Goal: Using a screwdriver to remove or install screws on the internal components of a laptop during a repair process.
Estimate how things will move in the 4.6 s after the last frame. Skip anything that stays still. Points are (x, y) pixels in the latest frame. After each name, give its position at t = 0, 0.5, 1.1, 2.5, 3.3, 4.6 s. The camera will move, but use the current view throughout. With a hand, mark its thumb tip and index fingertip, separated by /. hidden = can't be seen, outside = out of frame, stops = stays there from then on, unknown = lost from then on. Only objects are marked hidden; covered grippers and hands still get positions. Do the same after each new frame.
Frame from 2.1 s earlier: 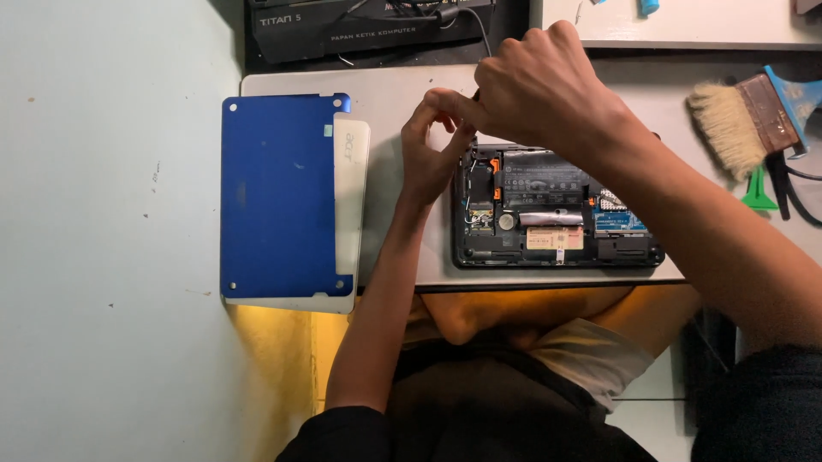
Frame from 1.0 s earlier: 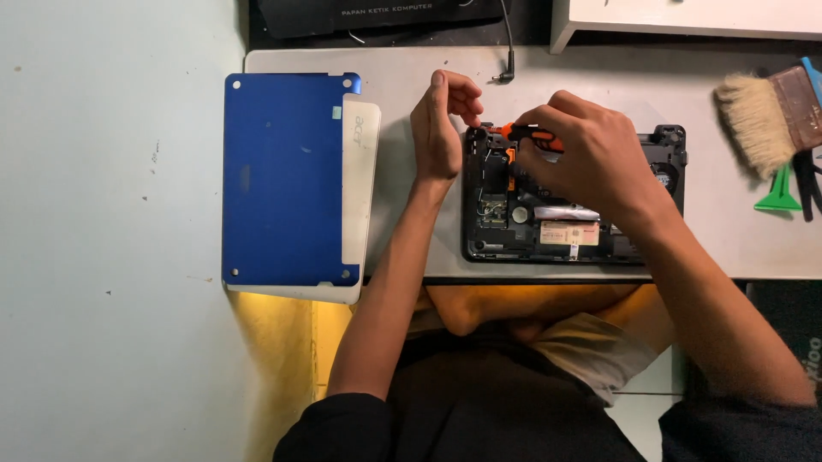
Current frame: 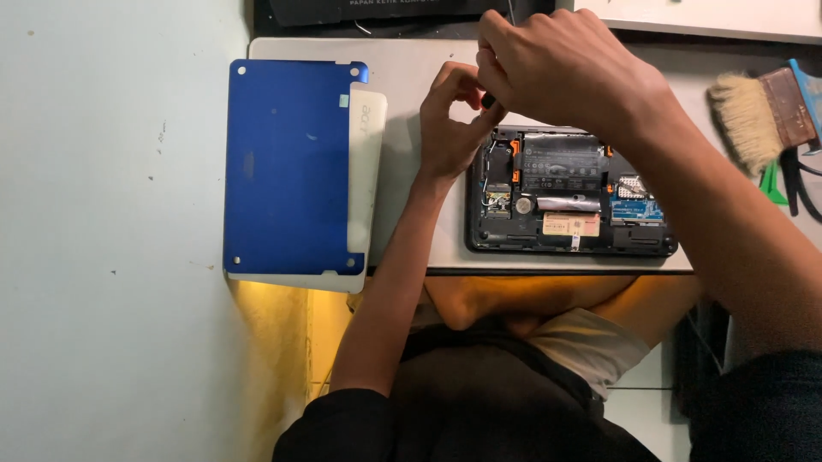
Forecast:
orange and black screwdriver: (488, 99) (498, 68) (500, 80) (491, 73) (505, 69) (495, 95)
left hand: (507, 98)/(485, 92) (494, 91)/(504, 72) (487, 89)/(494, 89) (492, 94)/(494, 94) (488, 89)/(495, 95) (452, 77)/(486, 92)
right hand: (485, 52)/(514, 62) (455, 73)/(527, 70) (494, 72)/(518, 67) (470, 73)/(506, 53) (484, 54)/(570, 80) (477, 85)/(527, 86)

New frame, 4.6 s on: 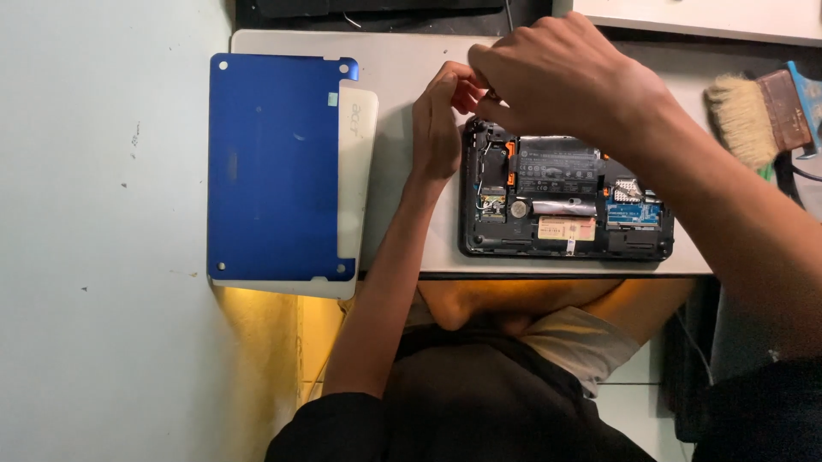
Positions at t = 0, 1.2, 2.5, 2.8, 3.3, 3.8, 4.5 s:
orange and black screwdriver: (492, 95) (619, 105) (628, 108) (628, 109) (693, 80) (723, 88) (671, 103)
black laptop with exposed internals: (568, 194) (568, 194) (568, 194) (568, 194) (568, 194) (567, 166) (577, 166)
left hand: (448, 76)/(484, 93) (505, 101)/(503, 109) (562, 99)/(559, 99) (564, 105)/(564, 100) (598, 102)/(587, 105) (569, 215)/(564, 117) (535, 141)/(539, 138)
right hand: (474, 85)/(526, 86) (610, 99)/(620, 102) (620, 106)/(629, 104) (619, 114)/(630, 107) (705, 97)/(705, 86) (705, 78)/(708, 79) (690, 113)/(684, 101)

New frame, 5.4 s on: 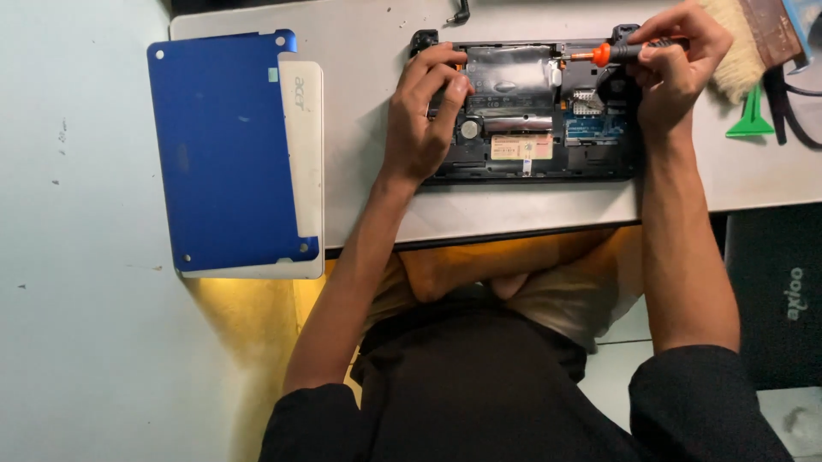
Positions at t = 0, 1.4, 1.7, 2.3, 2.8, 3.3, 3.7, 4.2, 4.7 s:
orange and black screwdriver: (616, 54) (550, 132) (540, 135) (522, 146) (510, 140) (524, 144) (515, 135) (487, 138) (490, 130)
left hand: (457, 79)/(467, 98) (480, 179)/(487, 157) (479, 178)/(487, 159) (477, 176)/(483, 150) (420, 149)/(439, 131) (506, 180)/(494, 140) (506, 160)/(500, 143) (500, 159)/(493, 147) (501, 157)/(500, 142)
right hand: (649, 50)/(635, 42) (539, 136)/(541, 122) (526, 139)/(527, 122) (490, 149)/(518, 137) (491, 115)/(541, 125) (510, 144)/(571, 152) (499, 147)/(532, 128) (491, 158)/(502, 116) (486, 128)/(521, 127)

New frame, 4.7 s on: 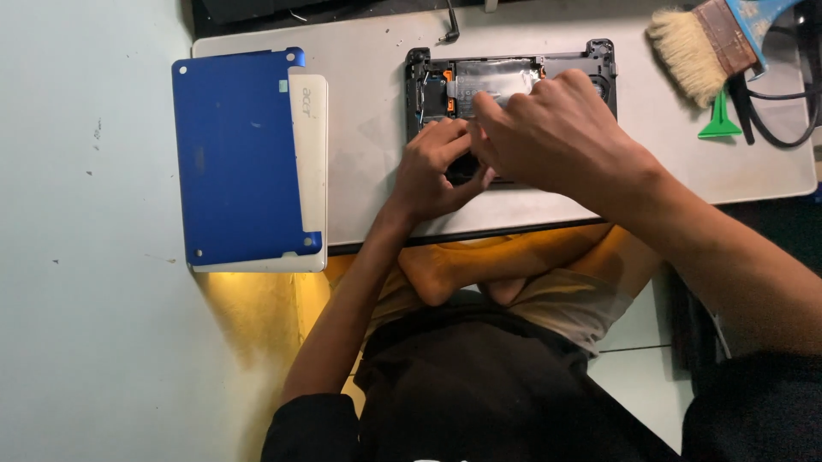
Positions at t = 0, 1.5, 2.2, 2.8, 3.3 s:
orange and black screwdriver: (474, 135) (489, 154) (477, 156) (490, 148) (487, 142)
left hand: (486, 160)/(484, 147) (502, 169)/(487, 146) (499, 169)/(482, 142) (488, 163)/(487, 139) (453, 156)/(473, 130)
right hand: (469, 132)/(500, 131) (490, 120)/(520, 130) (465, 149)/(527, 147) (474, 158)/(509, 134) (480, 150)/(510, 131)

